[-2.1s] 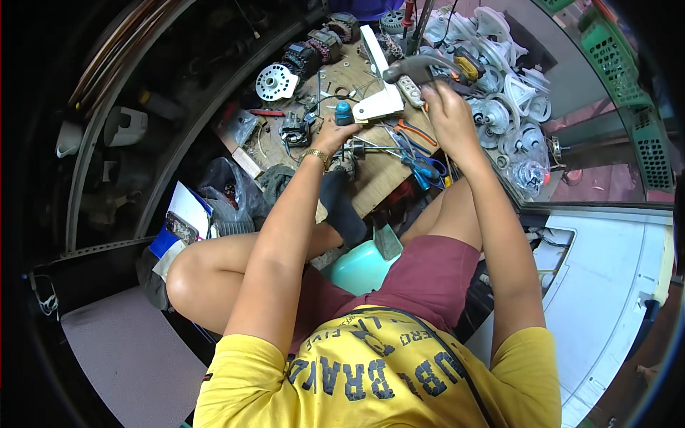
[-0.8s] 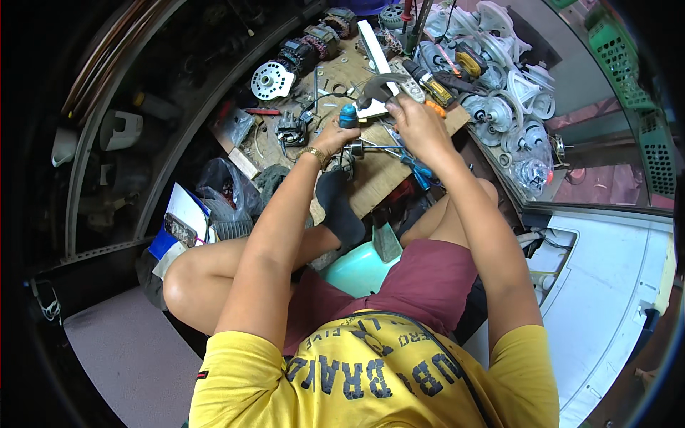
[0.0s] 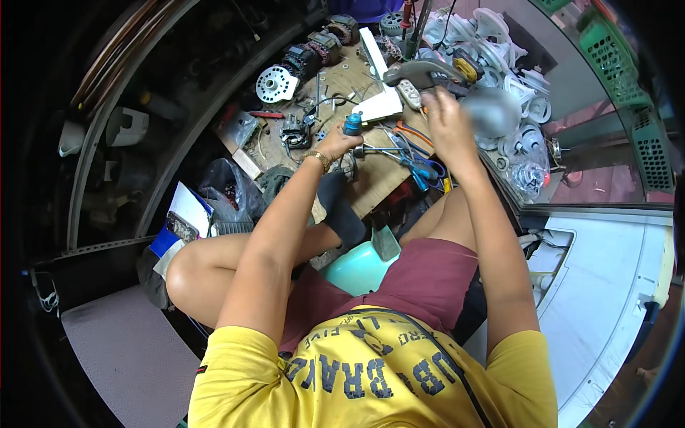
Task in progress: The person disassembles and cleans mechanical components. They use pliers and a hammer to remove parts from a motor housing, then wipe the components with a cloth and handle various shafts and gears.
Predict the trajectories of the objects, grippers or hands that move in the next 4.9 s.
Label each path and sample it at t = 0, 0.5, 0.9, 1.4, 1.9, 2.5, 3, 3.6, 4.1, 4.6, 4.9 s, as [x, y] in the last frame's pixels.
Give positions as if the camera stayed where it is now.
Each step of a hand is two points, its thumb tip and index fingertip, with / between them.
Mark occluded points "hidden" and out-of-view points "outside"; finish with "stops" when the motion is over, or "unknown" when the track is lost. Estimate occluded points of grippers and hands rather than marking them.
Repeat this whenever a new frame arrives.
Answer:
claw hammer: [423, 76] [418, 94] [395, 98] [374, 105] [439, 79] [414, 101] [406, 103] [392, 106] [387, 107] [383, 106] [434, 26]
blue-handled screwdriver: [352, 124] [347, 122] [351, 126] [348, 128] [335, 118] [339, 123] [345, 125] stops
right hand: [419, 95]/[424, 102] [420, 111]/[424, 112] [400, 115]/[406, 117] [381, 108]/[388, 109] [438, 97]/[439, 102] [418, 117]/[421, 121] [409, 120]/[414, 122] [396, 122]/[402, 120] [392, 124]/[398, 124] [389, 122]/[395, 122] [409, 72]/[410, 81]

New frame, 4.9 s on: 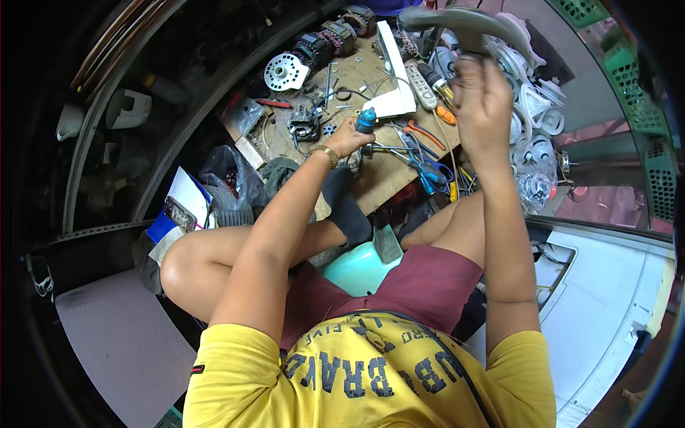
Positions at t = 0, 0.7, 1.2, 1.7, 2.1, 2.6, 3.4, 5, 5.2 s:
claw hammer: [469, 34] [431, 119] [408, 153] [411, 184] [393, 179] [401, 177] [399, 181] [391, 193] [399, 186]
blue-handled screwdriver: [365, 122] [359, 114] [394, 125] [401, 160] [384, 159] [387, 162] [386, 162] [381, 165] [388, 165]
round metal motor housing: [351, 160] [351, 160] [351, 160] [331, 172] [304, 191] [297, 207] [297, 208] [327, 176] [332, 176]
left hand: [374, 143]/[372, 135] [375, 133]/[374, 123] [333, 137]/[324, 127] [330, 175]/[321, 169] [301, 209]/[296, 186] [297, 225]/[293, 189] [298, 232]/[293, 193] [316, 170]/[319, 161] [317, 170]/[320, 163]
right hand: [438, 79]/[437, 88] [407, 131]/[415, 125] [390, 150]/[405, 140] [404, 181]/[415, 176] [377, 180]/[401, 174] [384, 182]/[413, 172] [386, 188]/[410, 176] [380, 185]/[400, 183] [387, 188]/[405, 184]

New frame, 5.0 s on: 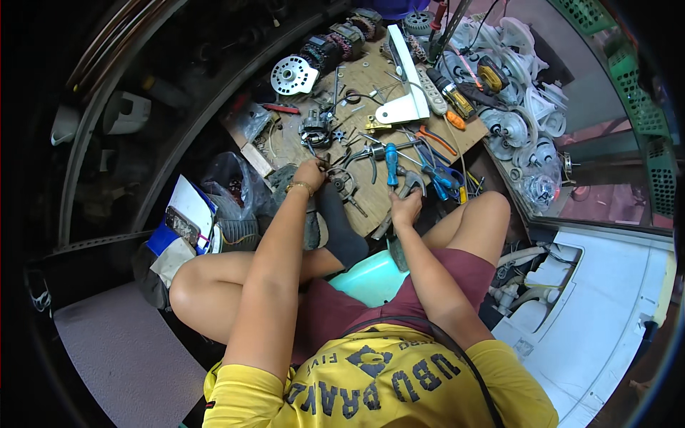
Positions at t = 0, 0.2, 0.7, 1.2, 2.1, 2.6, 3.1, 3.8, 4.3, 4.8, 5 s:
claw hammer: [402, 198] [411, 190] [387, 156] [439, 154] [433, 151] [431, 151] [429, 149] [417, 135] [449, 26] [369, 110] [414, 108]
blue-handled screwdriver: [392, 169] [399, 169] [333, 124] [361, 131] [352, 128] [349, 131] [352, 131] [350, 133] [350, 132] [345, 136] [341, 119]
left hand: [325, 176]/[328, 166] [327, 176]/[329, 168] [351, 129]/[349, 119] [363, 148]/[363, 121] [367, 141]/[357, 121] [367, 144]/[357, 122] [369, 145]/[359, 121] [367, 147]/[354, 122] [367, 147]/[358, 124] [362, 146]/[355, 130] [356, 136]/[349, 122]
right hand: [392, 189]/[411, 187] [399, 193]/[417, 189] [378, 166]/[392, 154] [428, 162]/[431, 162] [424, 160]/[425, 156] [423, 159]/[425, 156] [420, 158]/[421, 155] [411, 146]/[412, 140] [421, 64]/[422, 73] [371, 116]/[387, 118] [376, 116]/[390, 104]

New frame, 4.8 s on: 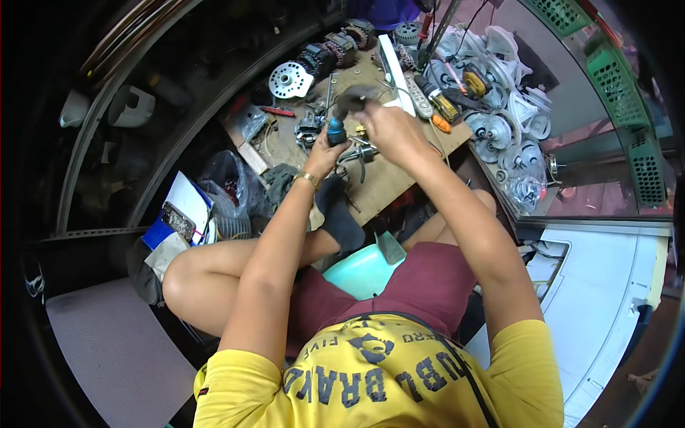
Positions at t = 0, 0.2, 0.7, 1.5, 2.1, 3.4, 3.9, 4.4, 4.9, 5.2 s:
claw hammer: [358, 104] [398, 102] [396, 171] [390, 175] [376, 189] [377, 201] [398, 192] [399, 180] [401, 174] [413, 172]
blue-handled screwdriver: [336, 132] [332, 113] [391, 125] [390, 150] [379, 150] [370, 163] [382, 153] stops
round metal motor housing: [338, 174] [338, 174] [338, 174] [333, 174] [327, 177] [318, 193] [321, 194] [327, 195] [326, 190] [323, 180]
left hand: [352, 141]/[346, 126] [346, 130]/[340, 118] [332, 140]/[328, 127] [336, 178]/[326, 170] [330, 182]/[325, 177] [334, 192]/[316, 182] [328, 190]/[321, 188] [323, 189]/[322, 189] [321, 178]/[312, 180] [321, 177]/[318, 181]
right hand: [359, 109]/[373, 112] [364, 110]/[377, 100] [389, 152]/[401, 149] [378, 177]/[395, 171] [369, 181]/[389, 165] [355, 204]/[364, 189] [399, 189]/[404, 182] [394, 177]/[395, 169] [389, 164]/[389, 172] [400, 165]/[407, 166]

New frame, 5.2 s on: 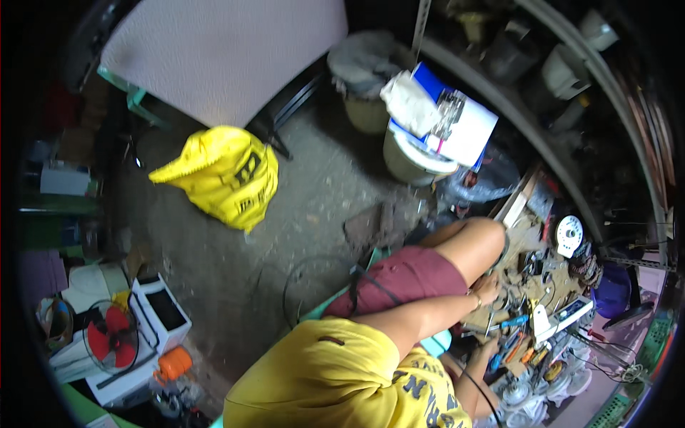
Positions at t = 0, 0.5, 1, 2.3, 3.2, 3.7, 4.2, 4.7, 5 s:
claw hammer: [482, 337] [500, 322] [488, 327] [502, 350] [476, 330] [486, 332] [483, 333] [493, 348] [482, 350]
round metal motor housing: [499, 292] [494, 302] [506, 309] [499, 324] [489, 295] [482, 287] [479, 277] [484, 282] [482, 284]
left hand: [495, 283]/[489, 278] [499, 287]/[495, 286] [510, 292]/[507, 287] [497, 320]/[503, 309] [486, 294]/[488, 279] [484, 271]/[481, 269] [475, 255]/[475, 257] [482, 276]/[480, 262] [481, 278]/[479, 267]
right hand: [491, 331]/[488, 334] [508, 321]/[513, 315] [501, 317]/[513, 313] [486, 333]/[489, 329] [468, 330]/[468, 338] [482, 317]/[477, 319] [486, 311]/[481, 311] [490, 321]/[489, 321] [543, 407]/[548, 397]

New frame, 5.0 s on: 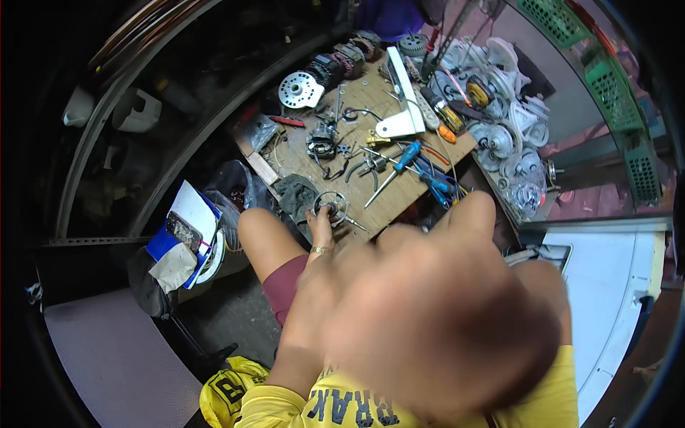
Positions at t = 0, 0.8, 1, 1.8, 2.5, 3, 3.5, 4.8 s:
claw hammer: [418, 205] [425, 229] hidden hidden [440, 229] [441, 150] [411, 156] [411, 156]
round metal motor housing: [331, 209] [329, 201] [340, 188] stops
long steel shaft: [339, 104] [339, 104] [339, 104] [339, 104] [341, 95] [341, 63] [228, 174] [396, 195]
dark grey-green cloth: [296, 197] [296, 197] [296, 197] [296, 197] [296, 197] [296, 197] [291, 209] [404, 223]
left hand: [326, 208]/[317, 205] [322, 197]/[299, 196] [195, 195]/[183, 193] [204, 156]/[203, 148] [341, 94]/[335, 94] [336, 51]/[333, 50] [211, 158]/[210, 159] [389, 179]/[384, 174]
right hand: [362, 310]/[355, 286] [427, 225]/[429, 228] [411, 224]/[414, 222] [417, 218]/[421, 211] [436, 235]/[436, 240] [426, 168]/[428, 165] [307, 205]/[307, 198] [413, 225]/[420, 216]

